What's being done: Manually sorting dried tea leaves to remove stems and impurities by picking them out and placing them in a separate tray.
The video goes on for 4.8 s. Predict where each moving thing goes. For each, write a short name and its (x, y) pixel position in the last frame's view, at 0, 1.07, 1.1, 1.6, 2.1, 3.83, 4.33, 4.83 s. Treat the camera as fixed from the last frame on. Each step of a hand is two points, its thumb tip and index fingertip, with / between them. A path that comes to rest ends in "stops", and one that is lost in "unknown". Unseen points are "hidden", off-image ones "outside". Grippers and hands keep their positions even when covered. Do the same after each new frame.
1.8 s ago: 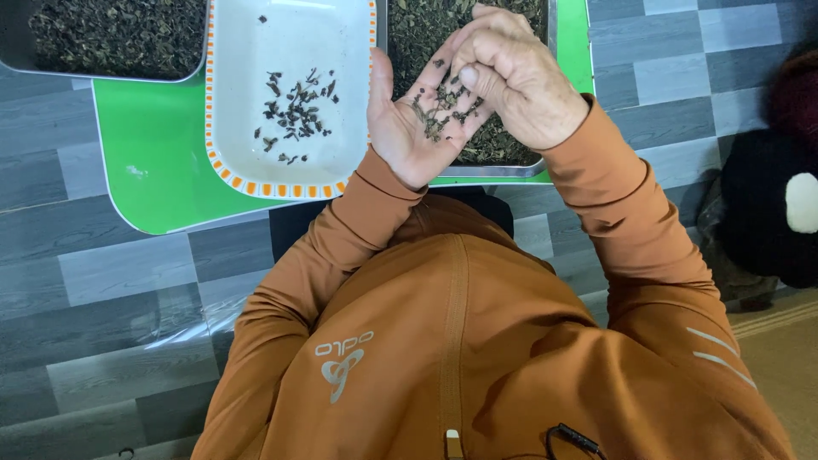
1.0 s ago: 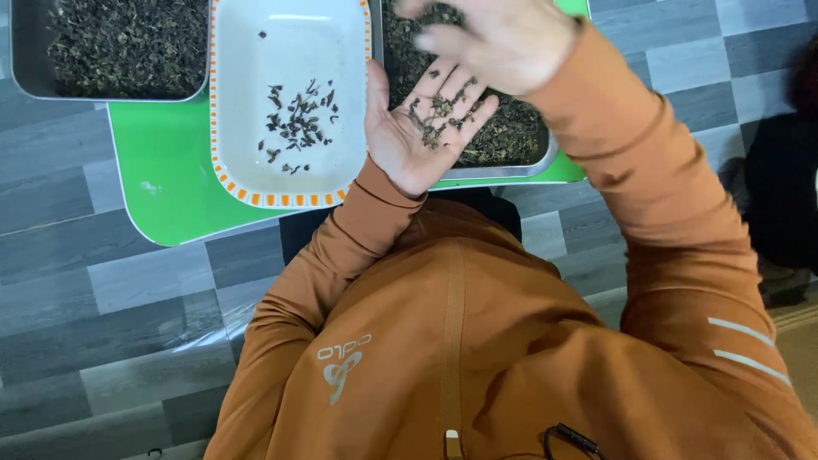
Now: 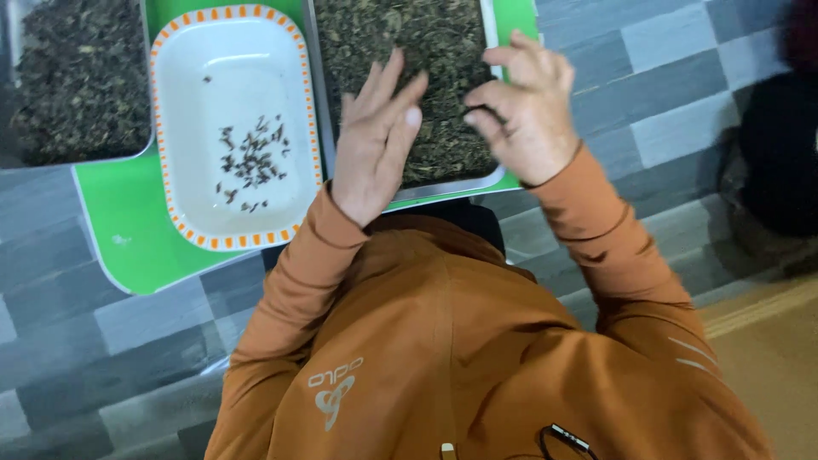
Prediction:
pinch of dried tea leaves: hidden hidden hidden hidden hidden hidden (432, 67) (434, 102)
left hand: (413, 115)/(423, 75) (425, 158)/(432, 140) (424, 158)/(433, 141) (417, 159)/(429, 145) (392, 137)/(393, 105) (417, 180)/(433, 168) (417, 170)/(423, 147) (433, 213)/(452, 205)
right hand: (463, 111)/(471, 100) (365, 4)/outside (361, 17)/outside (400, 43)/(382, 47) (447, 51)/(439, 45) unknown

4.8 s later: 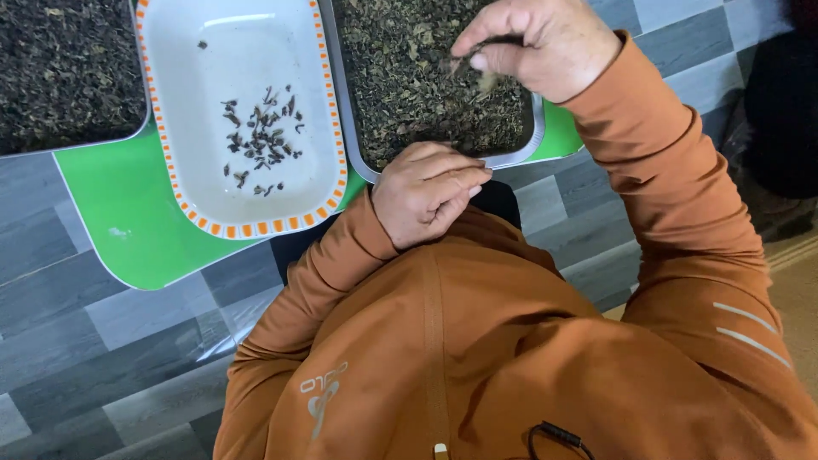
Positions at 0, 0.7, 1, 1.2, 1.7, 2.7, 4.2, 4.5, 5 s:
left hand: (470, 187)/(489, 177) (468, 184)/(487, 174) (463, 179)/(482, 171) (461, 180)/(482, 172) (457, 136)/(459, 122) (458, 94)/(460, 73) (409, 123)/(413, 114) (410, 121)/(414, 112) (437, 127)/(443, 92)
right hand: (474, 59)/(456, 51) (454, 13)/(471, 33) (457, 29)/(467, 31) (445, 62)/(453, 36) (450, 43)/(452, 40) (467, 71)/(466, 71) (466, 147)/(461, 128) (461, 141)/(460, 135) (456, 107)/(468, 101)

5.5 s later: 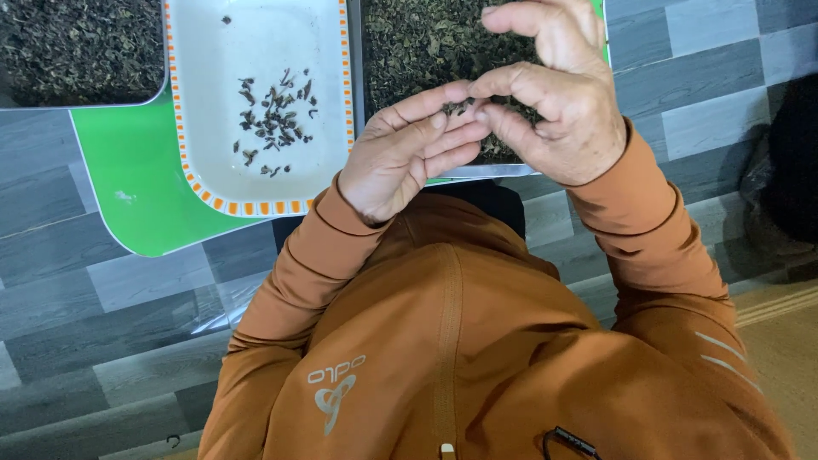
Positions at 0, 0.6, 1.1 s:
left hand: (444, 119)/(468, 90) (428, 113)/(453, 82) (420, 102)/(447, 80)

